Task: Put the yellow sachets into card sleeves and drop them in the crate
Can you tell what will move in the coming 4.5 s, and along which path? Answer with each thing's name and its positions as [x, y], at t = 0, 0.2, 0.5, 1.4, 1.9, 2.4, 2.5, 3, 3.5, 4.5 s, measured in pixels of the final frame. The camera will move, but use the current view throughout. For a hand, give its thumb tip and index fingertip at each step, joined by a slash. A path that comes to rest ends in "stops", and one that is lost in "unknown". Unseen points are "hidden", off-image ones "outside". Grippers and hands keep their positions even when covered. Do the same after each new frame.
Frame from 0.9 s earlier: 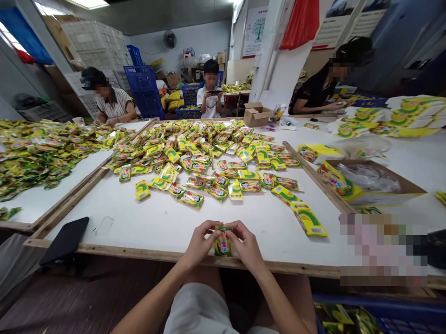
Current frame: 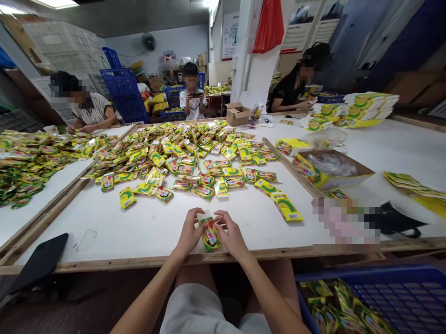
yellow-green sachet pack: [210, 234] [213, 235] [214, 235] [212, 237] [266, 251] hidden hidden hidden hidden hidden
yellow-green sachet pack: [204, 192] [204, 192] [204, 192] [204, 192] [204, 192] [203, 199] [205, 207] [210, 232] [202, 237] [202, 238]
left hand: [207, 222]/[205, 213] [211, 222]/[202, 212] [212, 227]/[209, 221] [209, 221]/[210, 222] [202, 205]/[201, 201] [199, 197]/[198, 197] [202, 206]/[201, 204] [210, 225]/[208, 218] [199, 227]/[200, 222] [200, 222]/[201, 222]
right hand: [216, 224]/[213, 214] [219, 227]/[219, 217] [220, 226]/[216, 224] [213, 220]/[212, 222] [262, 235]/[260, 233] [243, 234]/[242, 231] [233, 227]/[232, 223] [219, 228]/[221, 218] [207, 222]/[205, 224] [204, 221]/[205, 224]

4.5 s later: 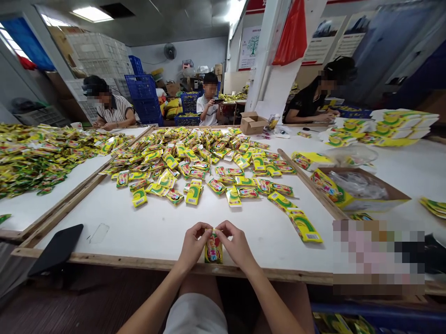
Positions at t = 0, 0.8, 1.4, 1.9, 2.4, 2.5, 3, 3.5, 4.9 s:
yellow-green sachet pack: [194, 193] [194, 193] [195, 189] [226, 240] [217, 245] [217, 246] [217, 247] [317, 285] hidden
yellow-green sachet pack: [305, 225] [305, 225] [305, 225] [305, 225] [305, 225] [305, 225] [305, 225] [305, 225] [225, 248]
left hand: [212, 230]/[213, 230] [212, 236]/[213, 234] [202, 194]/[195, 187] [223, 242]/[219, 223] [213, 235]/[213, 226] [213, 235]/[214, 230] [212, 230]/[212, 230] [209, 235]/[209, 228] [226, 237]/[226, 233]

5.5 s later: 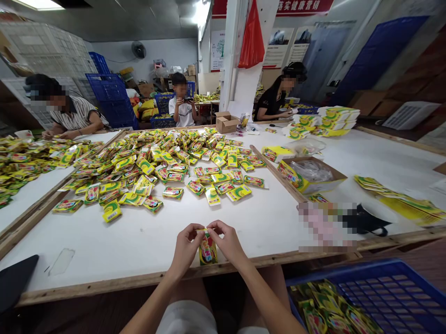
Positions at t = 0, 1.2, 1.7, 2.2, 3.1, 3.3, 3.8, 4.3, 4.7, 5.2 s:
yellow-green sachet pack: [153, 204] [153, 204] [153, 204] [175, 225] [191, 244] [199, 245] [205, 247] [205, 248] [205, 249] [236, 250]
yellow-green sachet pack: [196, 187] [196, 187] [196, 187] [212, 206] [242, 236] stops
bunch of yellow-green sachet packs: [157, 180] [157, 180] [148, 174] [168, 193] [198, 208] stops
left hand: [205, 231]/[205, 229] [122, 181]/[119, 179] unknown
right hand: [209, 229]/[207, 230] [226, 207]/[225, 205] [166, 165]/[170, 155] [185, 188]/[183, 178] [192, 256]/[193, 239] [200, 254]/[198, 232] [213, 244]/[212, 230] [209, 233]/[205, 229] [207, 231]/[205, 231] [239, 239]/[235, 236]

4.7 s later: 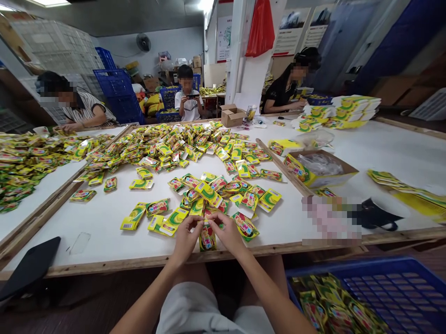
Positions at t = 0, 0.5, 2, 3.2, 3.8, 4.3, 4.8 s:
yellow-green sachet pack: [207, 237] [237, 238] hidden hidden hidden hidden hidden
yellow-green sachet pack: [174, 220] [175, 219] [202, 237] hidden hidden hidden hidden
yellow-green sachet pack: [245, 226] [245, 226] [245, 226] [242, 226] [215, 227] [200, 237] [200, 237]
left hand: [203, 222]/[204, 220] [191, 229]/[191, 216] [200, 222]/[200, 220] [202, 230]/[202, 226] [209, 225]/[204, 211] [196, 230]/[199, 224] [197, 225]/[198, 222]
right hand: [210, 220]/[208, 220] [240, 227]/[236, 225] [204, 220]/[203, 221] [251, 230]/[253, 223] [220, 232]/[223, 217] [205, 228]/[200, 227] [202, 222]/[200, 223]

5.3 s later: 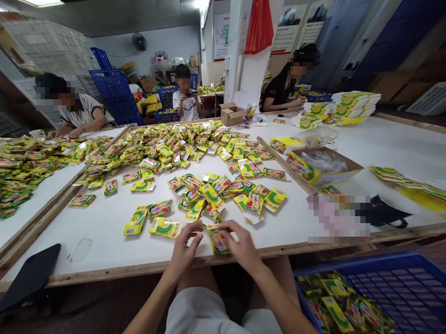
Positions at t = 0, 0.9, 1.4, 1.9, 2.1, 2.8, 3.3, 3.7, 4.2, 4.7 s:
yellow-green sachet pack: [212, 197] [208, 195] [208, 240] [202, 244] [201, 243] [272, 253] hidden hidden hidden hidden
yellow-green sachet pack: [195, 210] [195, 210] [195, 210] [195, 210] [195, 210] [195, 210] [190, 225] [197, 241] stops
left hand: [200, 233]/[202, 224] [214, 195]/[220, 193] [206, 235]/[204, 222] [200, 229]/[201, 226] [200, 225]/[201, 224] [195, 223]/[193, 208] [188, 211]/[190, 208] [197, 231]/[193, 224] [198, 228]/[197, 221] [196, 224]/[197, 224]
right hand: [228, 231]/[223, 229] [247, 232]/[242, 231] [213, 230]/[209, 223] [205, 226]/[202, 227] [204, 223]/[202, 224] [263, 234]/[262, 233] [217, 236]/[209, 235] [209, 231]/[205, 224] [204, 226]/[201, 222] [201, 223]/[200, 226]

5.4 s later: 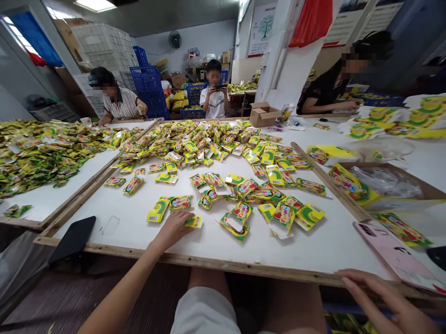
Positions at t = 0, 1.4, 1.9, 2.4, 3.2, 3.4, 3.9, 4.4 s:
yellow-green sachet pack: [190, 221] [217, 240] [254, 253] hidden hidden hidden hidden hidden
yellow-green sachet pack: [240, 213] [240, 213] [240, 213] [243, 211] [224, 245] stops
left hand: [194, 226]/[197, 216] [217, 224]/[218, 224] [217, 224]/[220, 220] [234, 212]/[235, 214] [217, 251]/[208, 228] [216, 243]/[210, 229] [219, 231]/[220, 225] [221, 225]/[221, 222]
right hand: [340, 279]/[337, 273] [222, 223]/[220, 225] [258, 239]/[252, 238] [308, 266]/[300, 264] [236, 247]/[234, 241] [232, 246]/[234, 238] [228, 227]/[226, 227] [225, 225]/[224, 225]

